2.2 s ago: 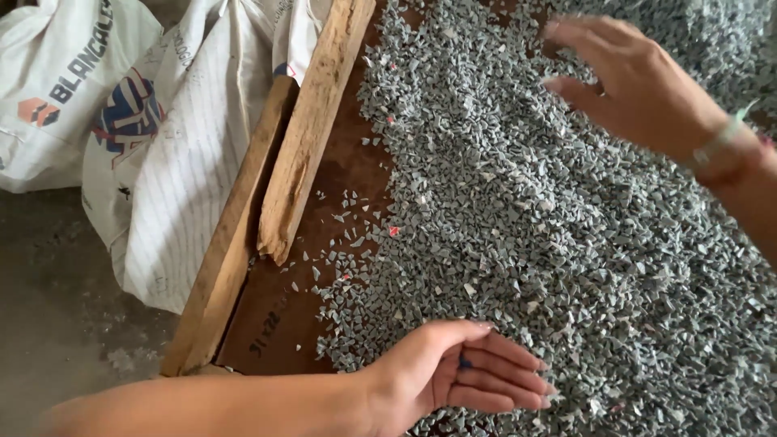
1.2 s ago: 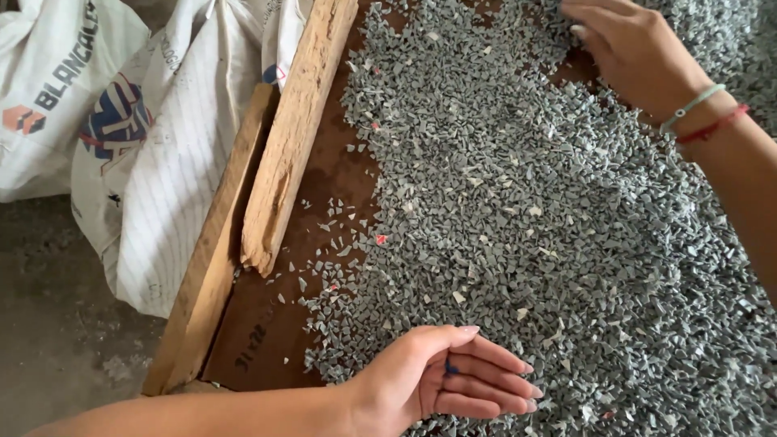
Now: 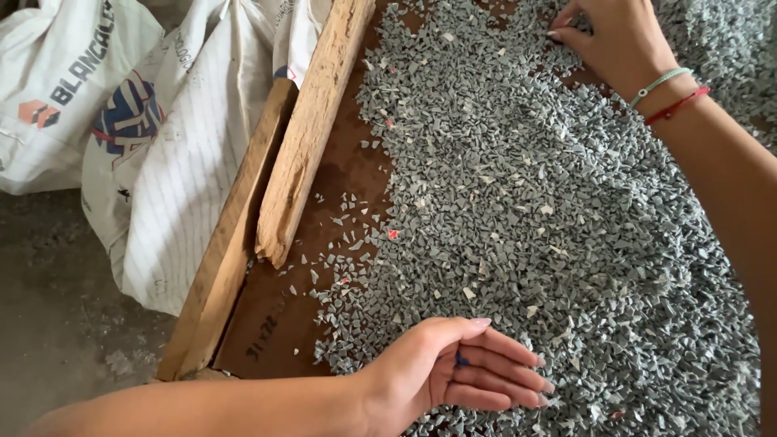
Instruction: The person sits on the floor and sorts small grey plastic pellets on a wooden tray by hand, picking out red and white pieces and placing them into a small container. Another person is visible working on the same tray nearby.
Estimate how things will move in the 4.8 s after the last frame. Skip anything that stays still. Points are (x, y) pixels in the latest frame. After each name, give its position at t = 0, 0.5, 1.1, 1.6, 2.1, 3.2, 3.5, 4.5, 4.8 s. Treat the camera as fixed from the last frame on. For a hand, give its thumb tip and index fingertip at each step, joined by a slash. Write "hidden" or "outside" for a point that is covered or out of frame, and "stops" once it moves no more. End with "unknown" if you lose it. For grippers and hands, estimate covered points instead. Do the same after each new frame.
left hand: (487, 316)/(537, 361) (481, 314)/(531, 353) (495, 333)/(538, 371) (492, 327)/(538, 374) (489, 322)/(538, 370) (483, 312)/(497, 335) (478, 315)/(522, 353) (474, 306)/(517, 346) (475, 306)/(519, 348)
right hand: (555, 32)/(562, 26) (579, 104)/(550, 126) (490, 341)/(478, 338) (571, 8)/outside (571, 12)/outside (510, 391)/(477, 371) (564, 197)/(548, 159) (545, 70)/(580, 0) (526, 115)/(527, 37)

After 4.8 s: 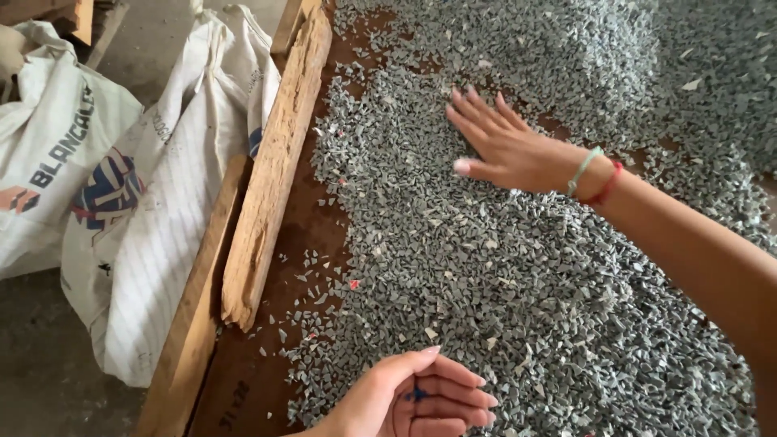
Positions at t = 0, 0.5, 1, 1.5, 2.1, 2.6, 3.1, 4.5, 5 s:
pile of grey plastic pellets: (517, 265) (517, 262) (512, 260) (513, 263) (510, 259) (503, 259) stops
right hand: (454, 163)/(447, 97) (471, 161)/(478, 96) (500, 166)/(511, 105) (501, 189)/(497, 120) (548, 181)/(549, 115) (552, 178)/(534, 127) (494, 159)/(491, 102) (531, 106)/(530, 99) (511, 100)/(513, 96)

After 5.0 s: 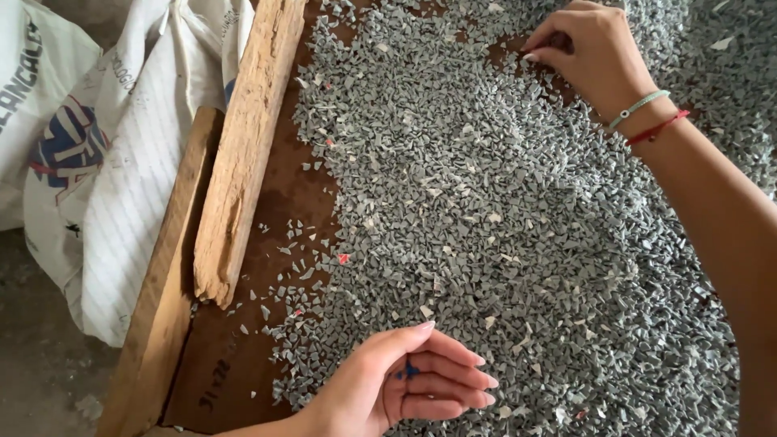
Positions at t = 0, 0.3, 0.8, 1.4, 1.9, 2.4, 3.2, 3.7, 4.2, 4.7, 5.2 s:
bunch of small blue plastic pieces: (409, 370) (408, 369) (408, 368) (406, 382) (412, 383) (411, 382) (409, 383) (410, 385) (409, 384) (408, 381) (414, 388)
left hand: (430, 321)/(477, 360) (430, 321)/(476, 360) (427, 320)/(473, 355) (435, 337)/(470, 358) (439, 334)/(484, 370) (438, 333)/(483, 373) (434, 336)/(482, 372) (437, 336)/(482, 375) (435, 333)/(483, 373) (430, 332)/(479, 368) (440, 344)/(440, 370)
right hand: (529, 54)/(532, 49) (529, 55)/(532, 51) (530, 62)/(533, 64) (426, 428)/(414, 396) (549, 54)/(559, 43) (539, 54)/(546, 47) (468, 263)/(468, 250) (548, 51)/(558, 50) (542, 50)/(549, 53) (513, 183)/(490, 194) outside/(430, 430)

